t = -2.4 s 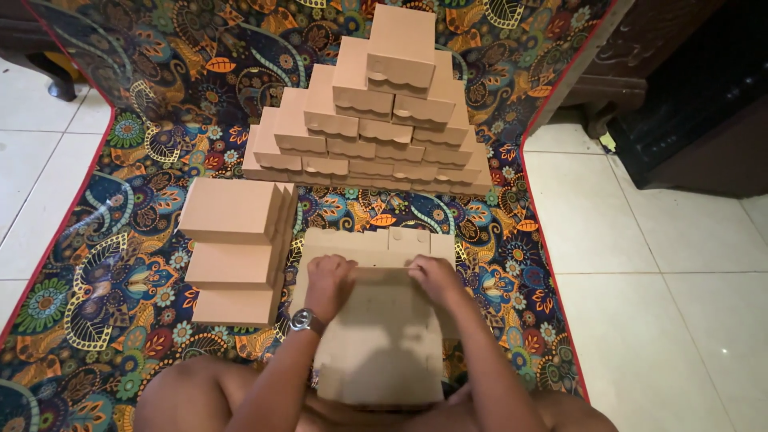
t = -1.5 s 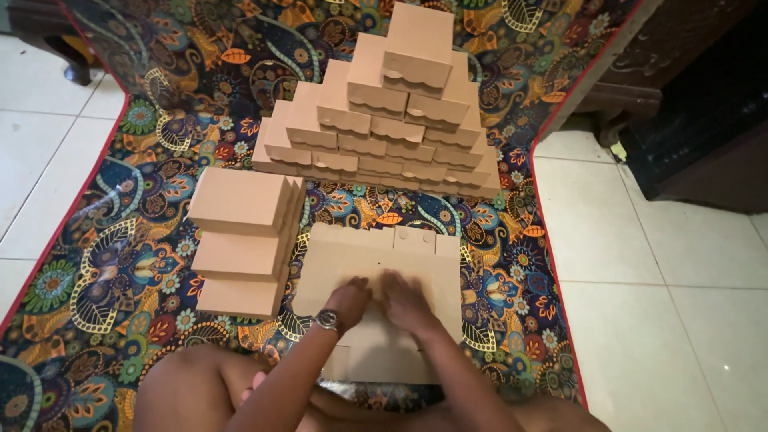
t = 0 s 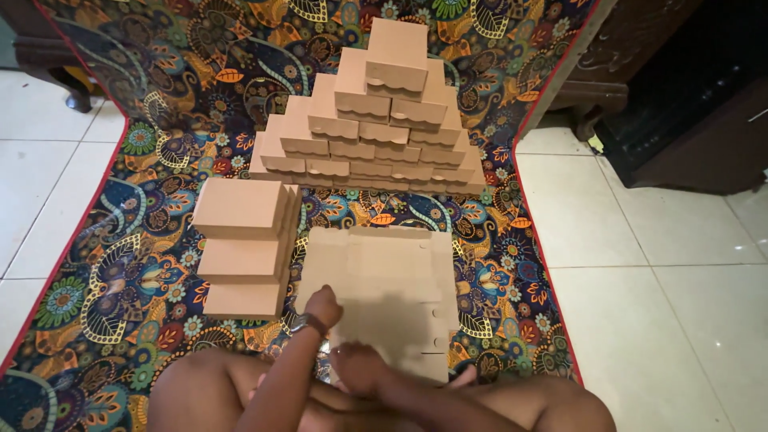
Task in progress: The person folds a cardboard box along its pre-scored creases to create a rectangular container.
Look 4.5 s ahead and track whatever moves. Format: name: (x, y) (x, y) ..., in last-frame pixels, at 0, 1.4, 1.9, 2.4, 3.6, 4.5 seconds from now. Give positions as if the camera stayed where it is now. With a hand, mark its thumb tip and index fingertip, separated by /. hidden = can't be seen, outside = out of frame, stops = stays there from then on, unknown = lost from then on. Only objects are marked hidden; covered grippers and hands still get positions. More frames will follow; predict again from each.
brown cardboard box with scalloped lid: (384, 310) (388, 241) (405, 271) (405, 270) (408, 269) (380, 259)
left hand: (332, 307)/(329, 299) (363, 247)/(364, 230) (351, 303)/(353, 298) (365, 303)/(363, 294) (372, 300)/(375, 295) (385, 303)/(379, 297)
right hand: (340, 382)/(344, 365) (374, 321)/(373, 314) (375, 301)/(375, 311) (378, 298)/(377, 300) (390, 304)/(380, 296) (400, 295)/(407, 301)

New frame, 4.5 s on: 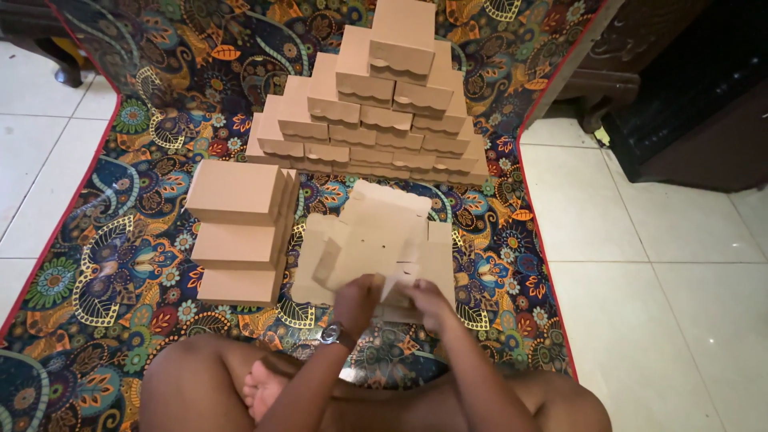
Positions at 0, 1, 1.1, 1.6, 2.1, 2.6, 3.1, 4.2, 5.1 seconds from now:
brown cardboard box with scalloped lid: (377, 250) (374, 250) (373, 251) (378, 253) (386, 264) (402, 267) (399, 265) (403, 267) (380, 255)
left hand: (381, 294)/(376, 288) (386, 289)/(385, 279) (390, 291)/(389, 296) (383, 297)/(381, 272) (388, 282)/(360, 248) (393, 281)/(384, 274) (370, 269)/(374, 275) (388, 285)/(379, 285) (372, 268)/(364, 271)
right hand: (396, 286)/(403, 293) (387, 292)/(386, 285) (380, 301)/(377, 294) (392, 297)/(392, 293) (417, 284)/(427, 278) (409, 257)/(407, 255) (378, 279)/(379, 279) (376, 274)/(369, 272) (397, 270)/(415, 249)

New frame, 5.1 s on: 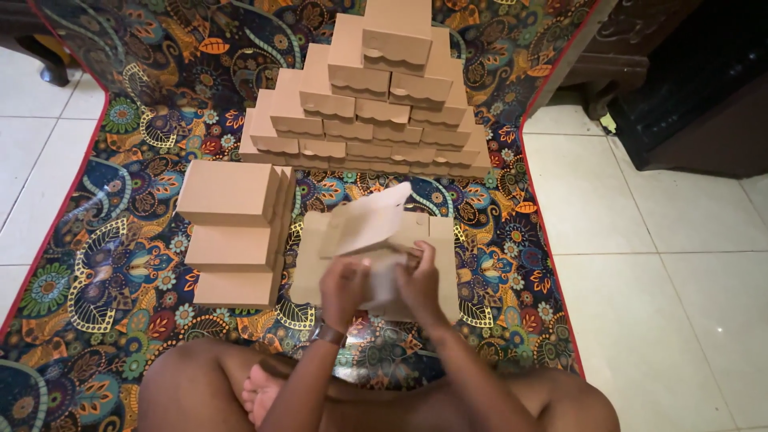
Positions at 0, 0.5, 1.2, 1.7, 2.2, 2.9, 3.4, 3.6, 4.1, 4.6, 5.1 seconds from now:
brown cardboard box with scalloped lid: (377, 250) (345, 252) (366, 252) (366, 252) (365, 253) (370, 255) (372, 258) (377, 262) (383, 260) (382, 272) (380, 275)
left hand: (368, 263)/(360, 266) (354, 264)/(351, 246) (381, 276)/(380, 261) (369, 273)/(377, 260) (378, 279)/(380, 263) (377, 275)/(381, 261) (385, 280)/(388, 265) (388, 279)/(393, 275) (349, 255)/(326, 245) (350, 252)/(333, 246) (332, 245)/(332, 247)
right hand: (394, 265)/(413, 242) (381, 288)/(391, 257) (393, 263)/(386, 270) (390, 266)/(388, 272) (390, 266)/(386, 273) (391, 260)/(387, 268) (389, 267)/(392, 272) (383, 268)/(398, 266) (398, 267)/(406, 246) (396, 284)/(399, 267) (386, 275)/(405, 254)

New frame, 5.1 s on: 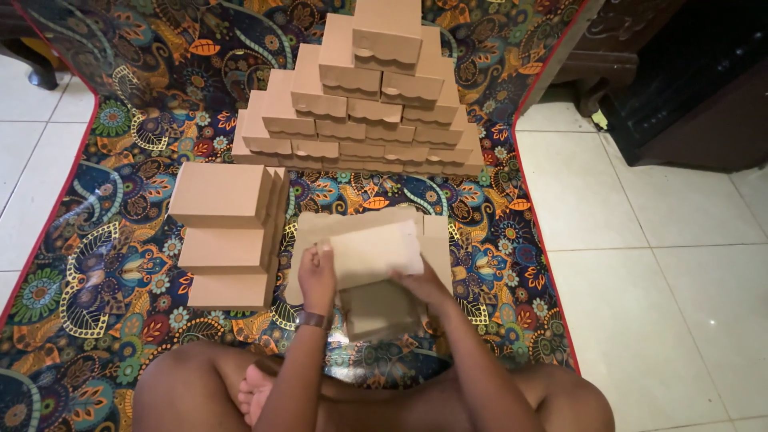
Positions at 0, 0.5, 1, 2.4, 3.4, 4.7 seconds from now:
brown cardboard box with scalloped lid: (377, 276) (387, 280) (387, 278) (395, 270) (367, 270) (348, 263)
left hand: (329, 247)/(329, 249) (376, 265)/(372, 256) (363, 258)/(365, 257) (379, 268)/(369, 255) (324, 243)/(321, 236) (369, 265)/(369, 261)
right hand: (383, 276)/(402, 255) (388, 246)/(385, 264) (385, 258)/(387, 269) (370, 266)/(372, 270) (412, 243)/(410, 248) (376, 262)/(376, 264)

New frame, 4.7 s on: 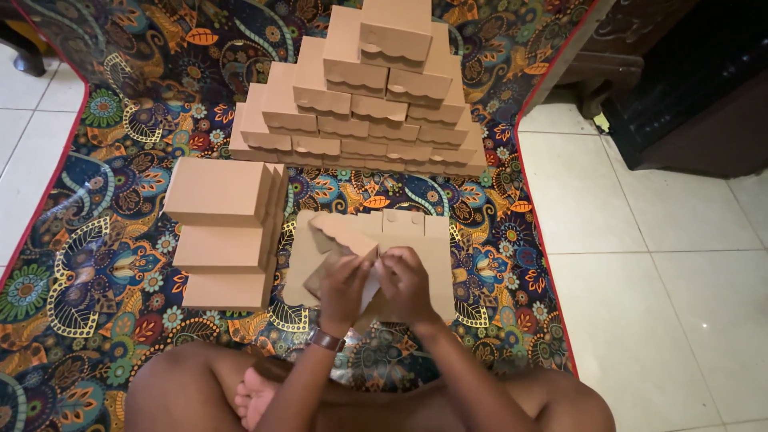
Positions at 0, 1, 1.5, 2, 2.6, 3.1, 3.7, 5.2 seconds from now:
brown cardboard box with scalloped lid: (348, 262) (345, 260) (351, 260) (381, 274) (377, 260) (372, 257) (367, 258) (483, 208)
left hand: (369, 264)/(370, 259) (375, 271)/(369, 250) (377, 276)/(375, 265) (343, 251)/(324, 235) (334, 254)/(341, 234) (332, 266)/(341, 246) (325, 265)/(335, 251) (397, 302)/(387, 269)
right hand: (377, 260)/(377, 263) (375, 258)/(392, 239) (369, 274)/(375, 241) (415, 255)/(414, 234) (427, 263)/(408, 231) (405, 272)/(399, 256) (404, 274)/(394, 266) (486, 218)/(497, 218)

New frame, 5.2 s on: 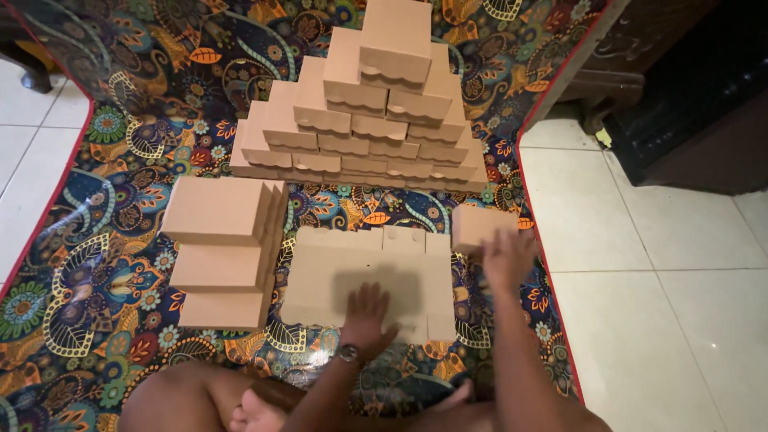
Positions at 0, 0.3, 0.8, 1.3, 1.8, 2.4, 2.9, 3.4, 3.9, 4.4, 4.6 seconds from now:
brown cardboard box with scalloped lid: (484, 228) (487, 218) (482, 213) (481, 213) (484, 218) stops
flat die-cut cardboard sheet: (368, 278) (368, 278) (368, 278) (368, 278) (368, 278) (368, 278) (363, 285) (360, 285) (402, 238) (373, 281) (375, 278)
left hand: (396, 324)/(385, 290) (394, 322)/(384, 289) (395, 321)/(383, 289) (395, 321)/(383, 289) (400, 348)/(401, 304) (392, 345)/(393, 302) (384, 313)/(385, 313) (396, 342)/(391, 308) (386, 341)/(381, 307) (353, 283)/(370, 294) (353, 310)/(345, 296)
right hand: (486, 238)/(498, 238) (464, 233)/(483, 235) (455, 227)/(479, 224) (452, 225)/(476, 226) (439, 250)/(455, 240) (401, 338)/(398, 317) (397, 329)/(397, 328) (419, 265)/(419, 266) (463, 253)/(460, 252) (362, 305)/(360, 304) (409, 299)/(417, 293)

